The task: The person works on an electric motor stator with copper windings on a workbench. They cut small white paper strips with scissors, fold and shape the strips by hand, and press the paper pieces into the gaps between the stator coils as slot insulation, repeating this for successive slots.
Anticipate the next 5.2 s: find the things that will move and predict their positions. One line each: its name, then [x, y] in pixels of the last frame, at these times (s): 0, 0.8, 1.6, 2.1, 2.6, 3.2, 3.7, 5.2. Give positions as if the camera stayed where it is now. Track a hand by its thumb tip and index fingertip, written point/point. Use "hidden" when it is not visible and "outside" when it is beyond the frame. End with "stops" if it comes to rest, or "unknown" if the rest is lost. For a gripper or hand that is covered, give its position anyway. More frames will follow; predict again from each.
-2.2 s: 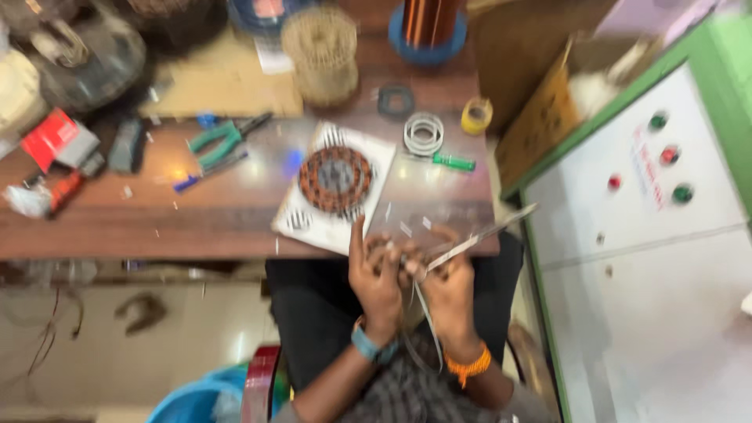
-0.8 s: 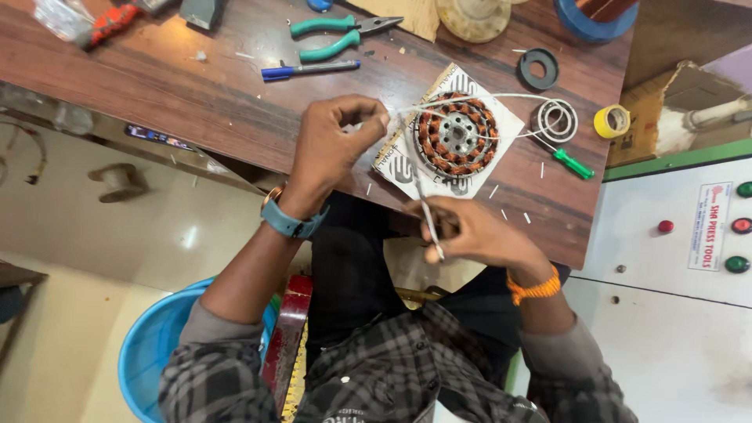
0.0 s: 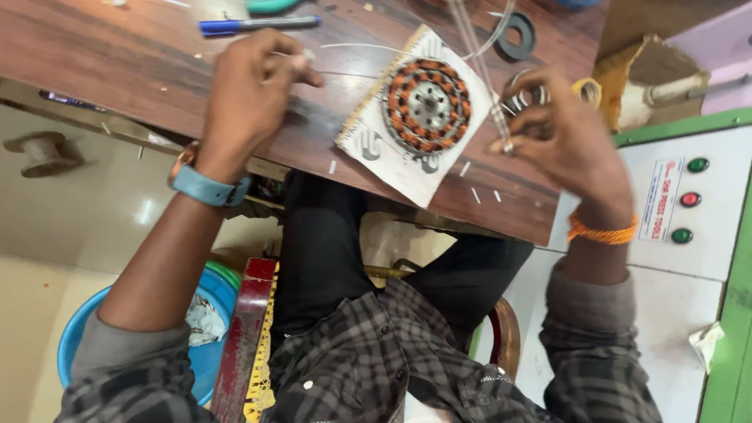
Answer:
steel scissors: [490, 94] [513, 159] stops
long white insulation strip: [479, 52] [516, 68] stops
short white insulation piece: hidden hidden [283, 48] [384, 51] [414, 99] [422, 113] [431, 85] [414, 97]
left hand: [303, 57]/[307, 59] [316, 26]/[311, 14] [275, 33]/[270, 30] [392, 60]/[376, 36] [392, 63]/[388, 55] [410, 110]/[414, 99] [419, 83]/[432, 72] [424, 102]/[421, 91]
right hand: [503, 141]/[517, 102] [520, 116]/[505, 111] [444, 89]/[434, 86] [453, 88]/[448, 89] [463, 87]/[457, 92] [466, 87]/[454, 87] [455, 98]/[451, 98] [446, 106]/[445, 103]

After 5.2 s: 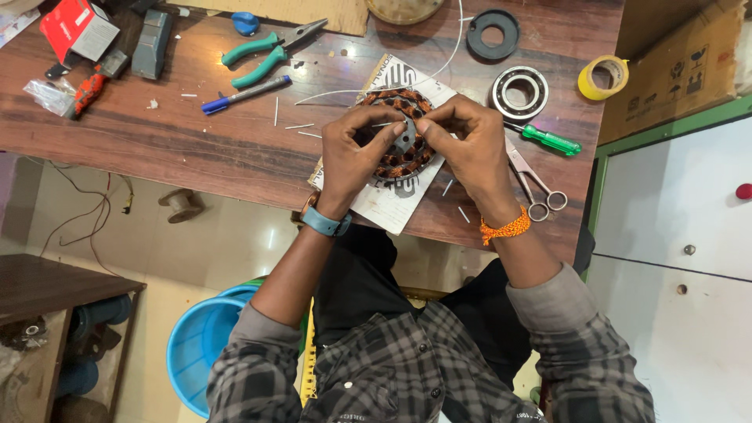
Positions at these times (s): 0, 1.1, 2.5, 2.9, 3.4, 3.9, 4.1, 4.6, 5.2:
short white insulation piece: [390, 123] [398, 125] [409, 133] [401, 132] [405, 124] [415, 118] [420, 115] [410, 119] [391, 125]
left hand: [400, 127]/[397, 116] [402, 128]/[399, 118] [409, 134]/[404, 126] [397, 150]/[382, 107] [392, 137]/[390, 124] [413, 125]/[411, 116] [419, 120]/[416, 111] [402, 114]/[399, 103] [360, 143]/[373, 104]

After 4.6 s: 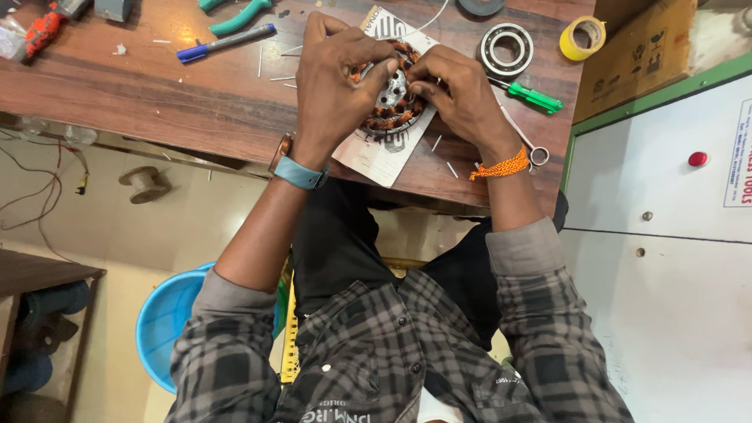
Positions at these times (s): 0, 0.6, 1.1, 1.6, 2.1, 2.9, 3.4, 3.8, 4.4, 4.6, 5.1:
short white insulation piece: [399, 73] [381, 78] [364, 82] [356, 96] hidden hidden hidden hidden hidden hidden hidden
short white insulation piece: [290, 85] hidden hidden hidden hidden [301, 89] [314, 76] [328, 93] [348, 115] stops
left hand: [393, 65]/[390, 53] [348, 100]/[362, 57] [355, 88]/[351, 72] [350, 106]/[345, 90] [324, 98]/[314, 88] [303, 94]/[303, 75] [309, 71]/[306, 35] [349, 96]/[349, 83] [361, 122]/[358, 106] [363, 124]/[360, 109] [364, 127]/[361, 112]
right hand: [410, 89]/[414, 76] [409, 80]/[407, 79] [369, 96]/[371, 68] [365, 103]/[365, 95] [359, 105]/[361, 97] [366, 99]/[370, 90] [385, 89]/[386, 89] [398, 93]/[404, 99] [389, 112]/[402, 116] stops

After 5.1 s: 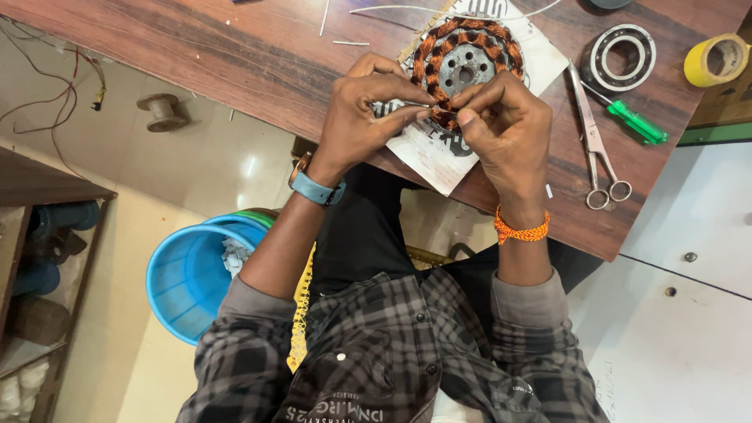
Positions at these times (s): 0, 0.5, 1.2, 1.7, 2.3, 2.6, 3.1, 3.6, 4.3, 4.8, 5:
short white insulation piece: [417, 106] [417, 107] [418, 104] [418, 102] [419, 107] [426, 105] [440, 101] [487, 95] hidden hidden hidden
left hand: [427, 115]/[428, 98] [427, 117]/[427, 98] [427, 112]/[426, 93] [432, 109]/[426, 95] [435, 113]/[429, 99] [440, 122]/[436, 85] [412, 104]/[414, 95] [503, 83]/[493, 69] [504, 38]/[493, 33] [431, 39]/[438, 28] [424, 82]/[454, 78]
right hand: [459, 112]/[471, 109] [459, 111]/[470, 108] [439, 109]/[453, 97] [448, 110]/[460, 94] [457, 111]/[467, 104] [445, 108]/[456, 99] [465, 107]/[474, 101] [497, 88]/[516, 74] [483, 93]/[498, 85] [658, 87]/[644, 97] [693, 105]/[676, 115]

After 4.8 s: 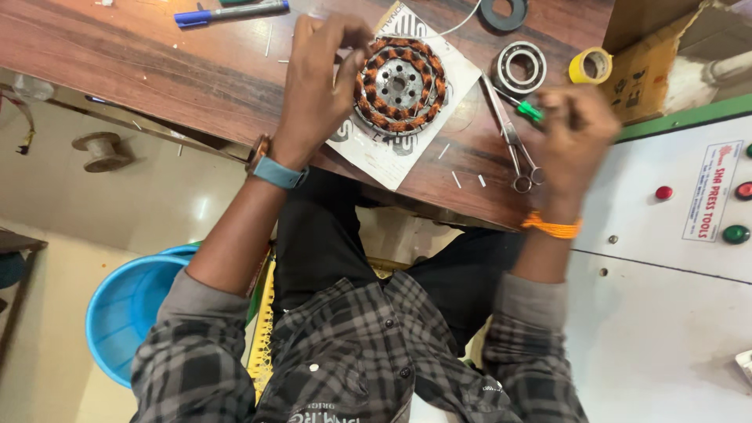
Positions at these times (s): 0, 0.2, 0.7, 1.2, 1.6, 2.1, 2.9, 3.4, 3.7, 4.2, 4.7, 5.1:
short white insulation piece: [283, 61] [283, 61] [283, 61] [283, 61] [283, 61] [283, 61] [286, 94] [287, 114] [333, 142] [365, 129] [376, 141] [372, 141]
left hand: [366, 56]/[371, 47] [365, 95]/[390, 91] [393, 120]/[392, 101] [389, 98]/[388, 92] [390, 117]/[386, 104] [299, 83]/[302, 93] [309, 61]/[302, 49] [270, 101]/[240, 76] [334, 144]/[332, 129] [358, 130]/[358, 121] [367, 151]/[349, 98] [363, 144]/[366, 134]
right hand: [552, 88]/[544, 98] [582, 104]/[572, 114] [566, 119]/[556, 129] [564, 123]/[554, 129] [565, 123]/[551, 132] [582, 134]/[565, 141] [407, 138]/[419, 118] [414, 170]/[426, 144] [396, 141]/[385, 122] [392, 129]/[396, 123] [384, 135]/[393, 122] [385, 138]/[392, 129]

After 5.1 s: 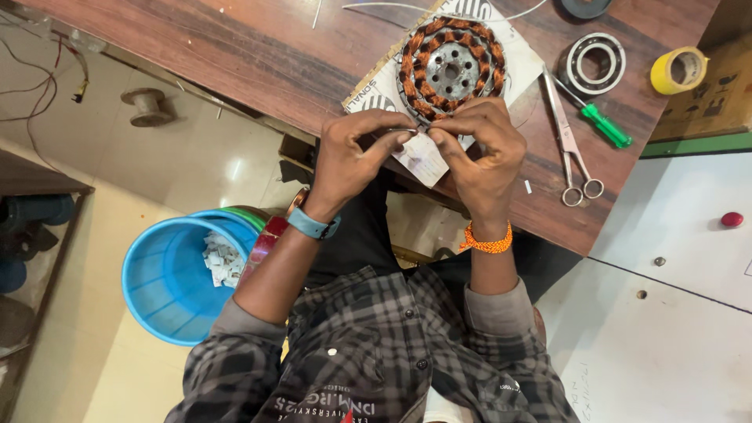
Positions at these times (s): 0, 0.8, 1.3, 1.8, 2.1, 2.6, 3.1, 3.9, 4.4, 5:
right hand: [429, 129]/[438, 120] [428, 133]/[437, 128] [429, 132]/[439, 126] [432, 131]/[440, 125] [431, 132]/[439, 126] [432, 132]/[441, 126] [435, 132]/[443, 125] [420, 131]/[431, 119] [421, 130]/[432, 124] [422, 143]/[437, 126]

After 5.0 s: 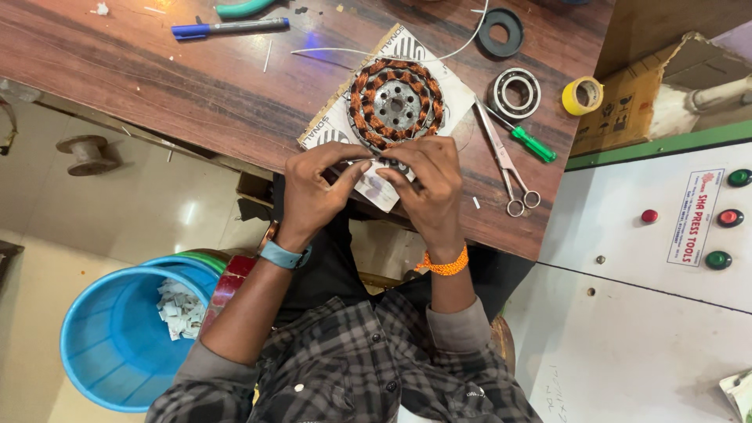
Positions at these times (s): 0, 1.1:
short white insulation piece: [370, 161] [386, 164]
left hand: [366, 162]/[365, 151] [382, 167]/[379, 155]
right hand: [377, 171]/[389, 154] [388, 161]/[395, 153]

